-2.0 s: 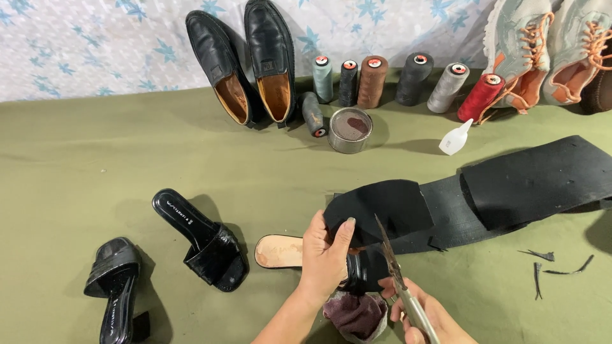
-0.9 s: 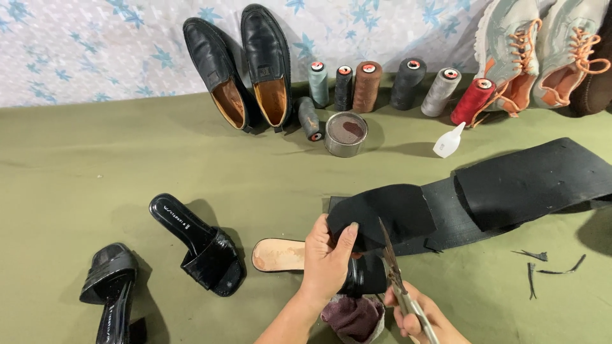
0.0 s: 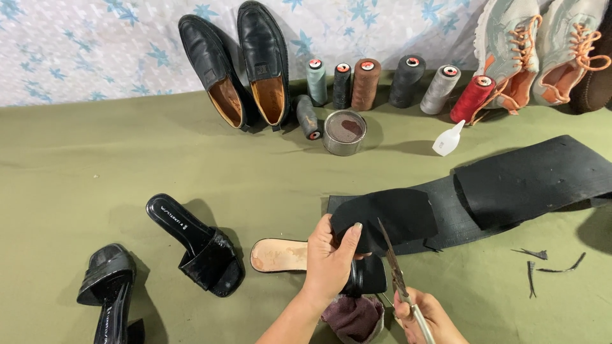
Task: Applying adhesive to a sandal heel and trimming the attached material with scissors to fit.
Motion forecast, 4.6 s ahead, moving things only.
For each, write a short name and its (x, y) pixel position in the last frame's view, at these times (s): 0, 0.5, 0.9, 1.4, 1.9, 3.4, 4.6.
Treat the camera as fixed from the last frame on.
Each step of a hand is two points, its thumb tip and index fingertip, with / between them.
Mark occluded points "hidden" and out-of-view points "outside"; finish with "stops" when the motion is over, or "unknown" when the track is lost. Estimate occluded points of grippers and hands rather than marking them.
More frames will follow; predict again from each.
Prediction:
large metal scissors: (399, 282) (396, 277) (400, 272) (402, 273) (401, 274) (408, 280) (399, 251)
black rubber heel piece: (371, 220) (371, 215) (376, 218) (376, 220) (376, 224) (381, 237) (368, 214)
left hand: (358, 227)/(354, 230) (367, 214)/(368, 219) (374, 221)/(360, 237) (374, 221)/(369, 227) (376, 224)/(375, 231) (384, 236)/(387, 236) (374, 216)/(345, 206)
right hand: (395, 298)/(412, 311) (395, 295)/(385, 300) (414, 292)/(383, 284) (398, 280)/(400, 299) (416, 306)/(381, 280) (421, 304)/(382, 285) (403, 264)/(385, 267)

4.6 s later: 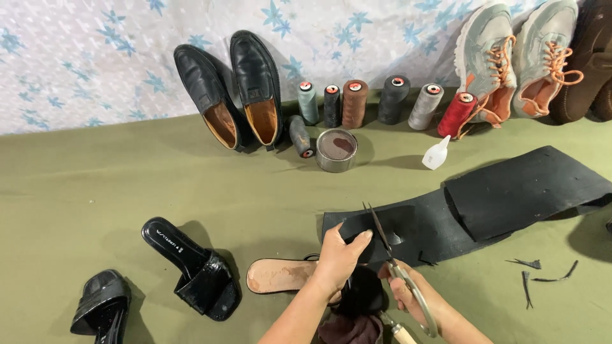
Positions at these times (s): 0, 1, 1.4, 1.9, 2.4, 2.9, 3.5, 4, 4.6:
large metal scissors: (394, 266) (386, 265) (392, 267) (395, 272) (415, 261) (415, 255) (423, 293) (404, 295) (396, 286)
black rubber heel piece: (361, 229) (355, 237) (360, 240) (362, 246) (353, 234) (368, 256) (349, 263) (358, 266) (355, 257)
black rubber offcut: hidden hidden (392, 226) (398, 236) (380, 218) stops
left hand: (367, 232)/(340, 222) (361, 234)/(363, 237) (367, 239)/(361, 247) (370, 246)/(342, 233) (353, 236)/(356, 229) (363, 256)/(361, 257) (353, 255)/(354, 263) (365, 260)/(365, 271) (361, 250)/(364, 256)
right hand: (398, 278)/(382, 283) (383, 275)/(373, 278) (385, 267)/(392, 290) (388, 272)/(401, 296) (396, 273)/(400, 290) (384, 270)/(389, 264) outside/(410, 329) (399, 299)/(385, 302) (403, 327)/(372, 297)

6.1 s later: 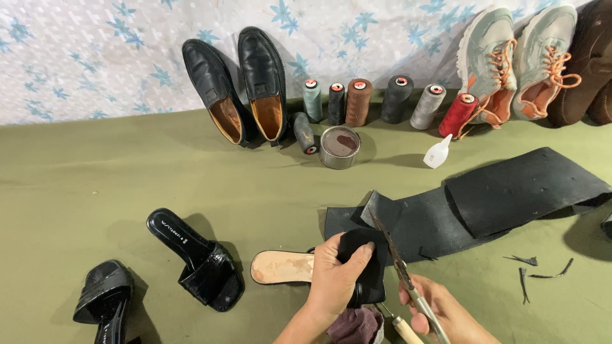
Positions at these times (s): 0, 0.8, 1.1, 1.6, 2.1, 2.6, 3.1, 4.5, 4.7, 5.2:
large metal scissors: (404, 275) (414, 277) (417, 276) (433, 280) (438, 281) (427, 279) (428, 279) (396, 284) (399, 285) (400, 281)
black rubber heel piece: (364, 251) (363, 255) (363, 257) (362, 263) (363, 265) (368, 265) (368, 266) (348, 251) (350, 244) (358, 252)
left hand: (372, 244)/(371, 252) (370, 248)/(363, 259) (371, 250)/(368, 255) (372, 255)/(370, 261) (370, 251)/(356, 270) (375, 250)/(364, 266) (377, 251)/(370, 266) (355, 268)/(367, 260) (352, 245)/(348, 247) (362, 250)/(358, 272)
right hand: (402, 297)/(405, 304) (418, 292)/(427, 305) (424, 305)/(434, 310) (431, 309)/(452, 314) (445, 312)/(460, 318) (435, 304)/(419, 297) (444, 315)/(449, 311) (396, 297)/(397, 318) (395, 307)/(392, 308) (412, 312)/(401, 309)

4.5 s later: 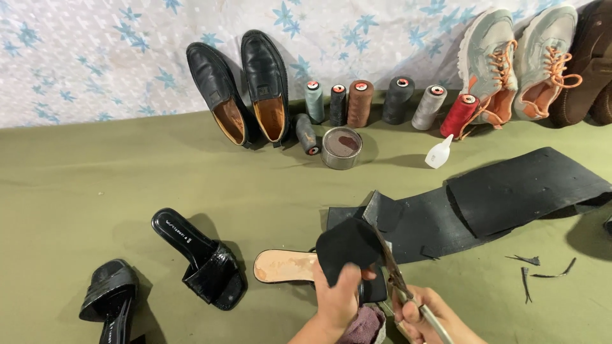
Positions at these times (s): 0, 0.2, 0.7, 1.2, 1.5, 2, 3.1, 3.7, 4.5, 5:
large metal scissors: (397, 282) (400, 283) (401, 278) (403, 280) (403, 280) (403, 279) (405, 276) (406, 280) (428, 267) (412, 251)
black rubber heel piece: (349, 248) (351, 242) (358, 249) (358, 249) (357, 249) (359, 252) (358, 251) (364, 255) (365, 258) (347, 255)
left hand: (355, 266)/(367, 258) (353, 242)/(349, 245) (362, 247)/(359, 269) (361, 249)/(359, 271) (361, 247)/(360, 268) (364, 250)/(362, 272) (363, 247)/(367, 273) (369, 253)/(372, 273) (374, 261)/(377, 248) (360, 249)/(362, 247)
right hand: (396, 294)/(397, 316) (396, 305)/(393, 306) (412, 309)/(401, 306) (405, 295)/(408, 308) (399, 295)/(420, 308) (421, 307)/(386, 300) (413, 302)/(395, 302) (412, 297)/(395, 302) (395, 277)/(398, 258) (380, 281)/(383, 275)

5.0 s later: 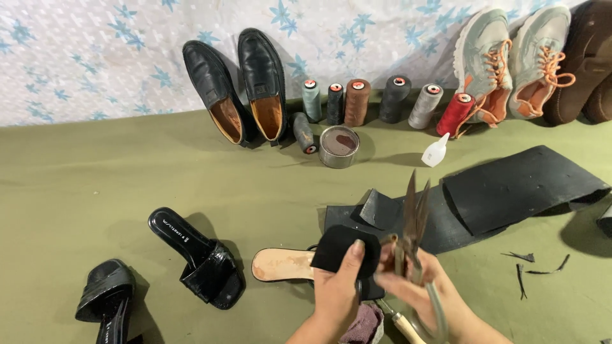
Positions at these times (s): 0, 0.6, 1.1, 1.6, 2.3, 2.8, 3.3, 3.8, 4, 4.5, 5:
large metal scissors: (410, 247) (405, 275) (404, 273) (408, 277) (424, 256) (426, 225) (499, 185) (477, 187) (441, 193) (400, 256) (400, 255)
black rubber heel piece: (346, 251) (348, 246) (349, 246) (351, 247) (343, 241) (363, 237) (413, 213) (400, 228) (381, 239) (361, 232) (359, 231)
left hand: (359, 245)/(361, 244) (368, 244)/(359, 259) (368, 243)/(368, 255) (372, 244)/(360, 266) (318, 241)/(342, 215) (361, 269)/(344, 269) outside/(385, 315) (427, 215)/(396, 179) (398, 233)/(391, 226) (373, 221)/(370, 227) (374, 222)/(374, 226)
right hand: (379, 278)/(382, 271) (425, 281)/(385, 281) (404, 282)/(388, 272) (408, 294)/(421, 299) (392, 270)/(386, 270) (392, 242)/(394, 232) (445, 207)/(448, 196) (428, 211)/(428, 201) (404, 220)/(401, 208) (416, 303)/(383, 248) (404, 304)/(399, 249)

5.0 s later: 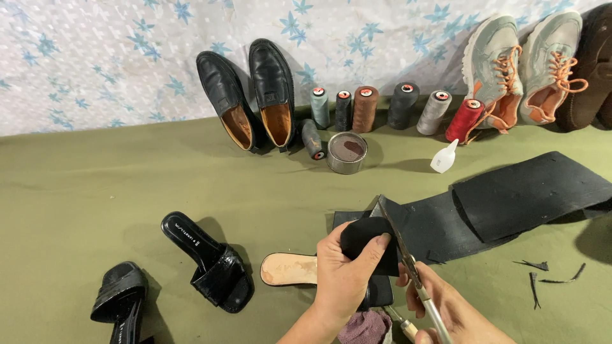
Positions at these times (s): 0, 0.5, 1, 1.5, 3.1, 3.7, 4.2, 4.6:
large metal scissors: (411, 269) (414, 268) (413, 276) (436, 273) (471, 236) (428, 232) (410, 280) (404, 287)
black rubber heel piece: (370, 245) (374, 248) (377, 252) (358, 233) (405, 263) (366, 249) (343, 246) (355, 250)
left hand: (385, 236)/(385, 240) (389, 239)/(392, 239) (392, 243)/(391, 247) (334, 215)/(350, 209) (420, 315)/(422, 297) (369, 257)/(366, 248) (356, 250)/(355, 242) (365, 250)/(368, 243)
right hand: (416, 320)/(410, 262) (437, 315)/(423, 262) (418, 302)/(416, 306) (423, 291)/(417, 280) (434, 254)/(436, 243) (396, 257)/(399, 245) (397, 287)/(395, 286) (410, 289)/(387, 293)

